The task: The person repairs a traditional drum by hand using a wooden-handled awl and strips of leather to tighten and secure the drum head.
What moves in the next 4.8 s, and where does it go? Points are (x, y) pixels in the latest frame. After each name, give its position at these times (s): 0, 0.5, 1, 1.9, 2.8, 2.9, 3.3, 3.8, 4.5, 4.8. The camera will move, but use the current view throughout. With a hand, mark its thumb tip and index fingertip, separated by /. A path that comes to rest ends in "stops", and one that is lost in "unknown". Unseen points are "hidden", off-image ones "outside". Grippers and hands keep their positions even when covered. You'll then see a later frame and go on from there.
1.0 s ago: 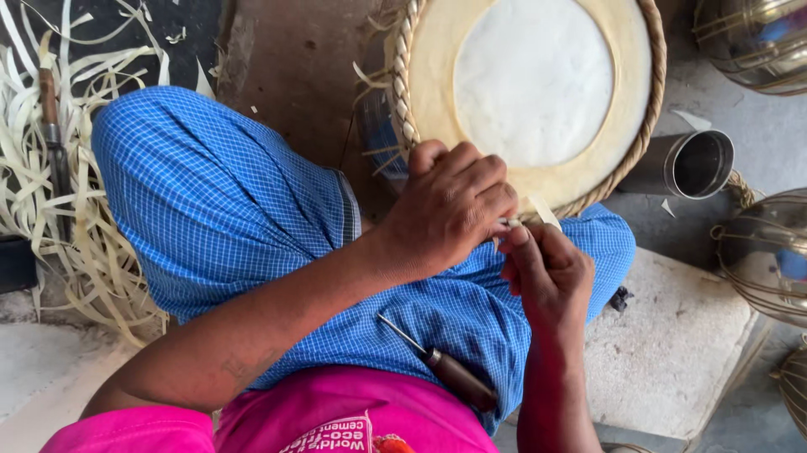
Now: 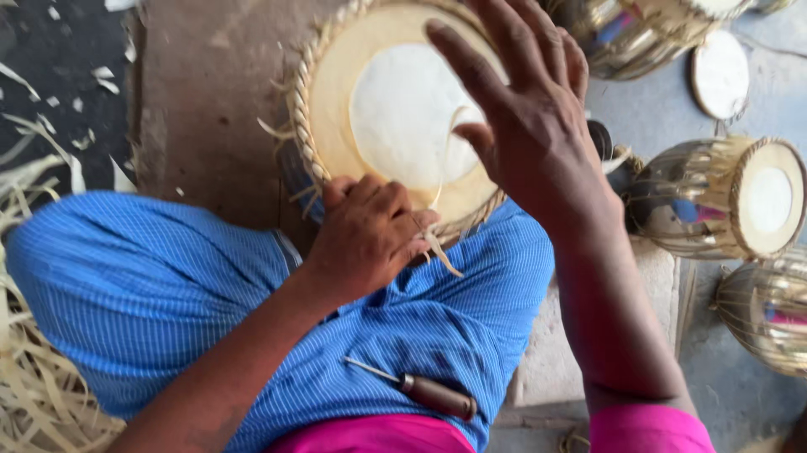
wooden-handled awl: (417, 388) (438, 381) (680, 268) (525, 262) (451, 314) (444, 311) (470, 322) stops
long pale leather strip: (451, 132) (451, 132) (451, 132) (451, 132) (451, 132) (451, 132) (532, 131) (462, 208) (471, 191) (459, 180)
left hand: (425, 248)/(434, 219) (441, 246)/(443, 218) (429, 251)/(437, 225) (426, 243)/(440, 226) (431, 250)/(437, 216) (423, 257)/(431, 213) (489, 121)/(486, 125) (440, 202)/(452, 196) (481, 295)/(475, 280) (472, 268)/(456, 268)
right hand: (457, 129)/(445, 47) (462, 401)/(441, 372) (797, 268)/(763, 234) (563, 321)/(548, 274) (462, 360)/(465, 309) (449, 347)/(450, 297) (456, 332)/(466, 288) (483, 293)/(465, 288) (480, 302)/(476, 291) (482, 279)/(467, 295)

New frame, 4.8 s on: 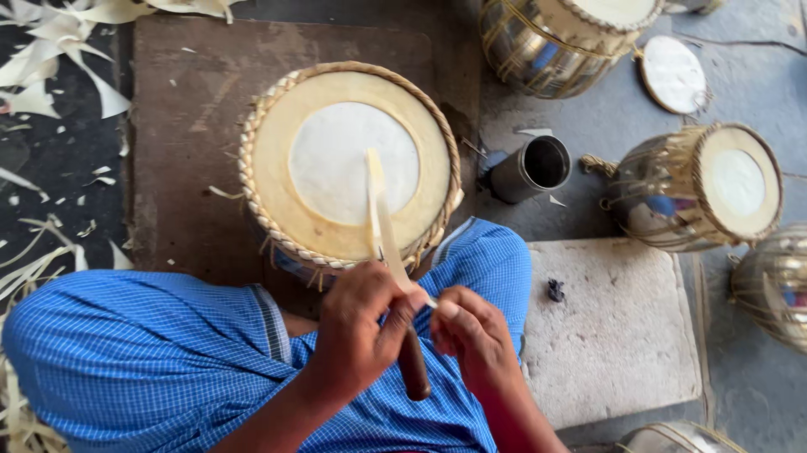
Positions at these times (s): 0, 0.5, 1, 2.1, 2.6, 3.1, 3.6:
wooden-handled awl: (410, 345) (395, 328) (395, 331) (379, 395) stops
long pale leather strip: (381, 211) (351, 149) (361, 175) (407, 293) (379, 148) stops
left hand: (418, 291)/(405, 293) (369, 250)/(350, 250) (385, 255)/(371, 254) (370, 258)/(360, 245) (360, 287)/(361, 268) (357, 285)/(362, 276) (377, 259)/(363, 259)
right hand: (447, 302)/(437, 321) (397, 338)/(383, 310) (397, 341)/(385, 317) (485, 340)/(471, 353) (428, 291)/(417, 293) (382, 300)/(380, 256) (390, 394)/(403, 371)

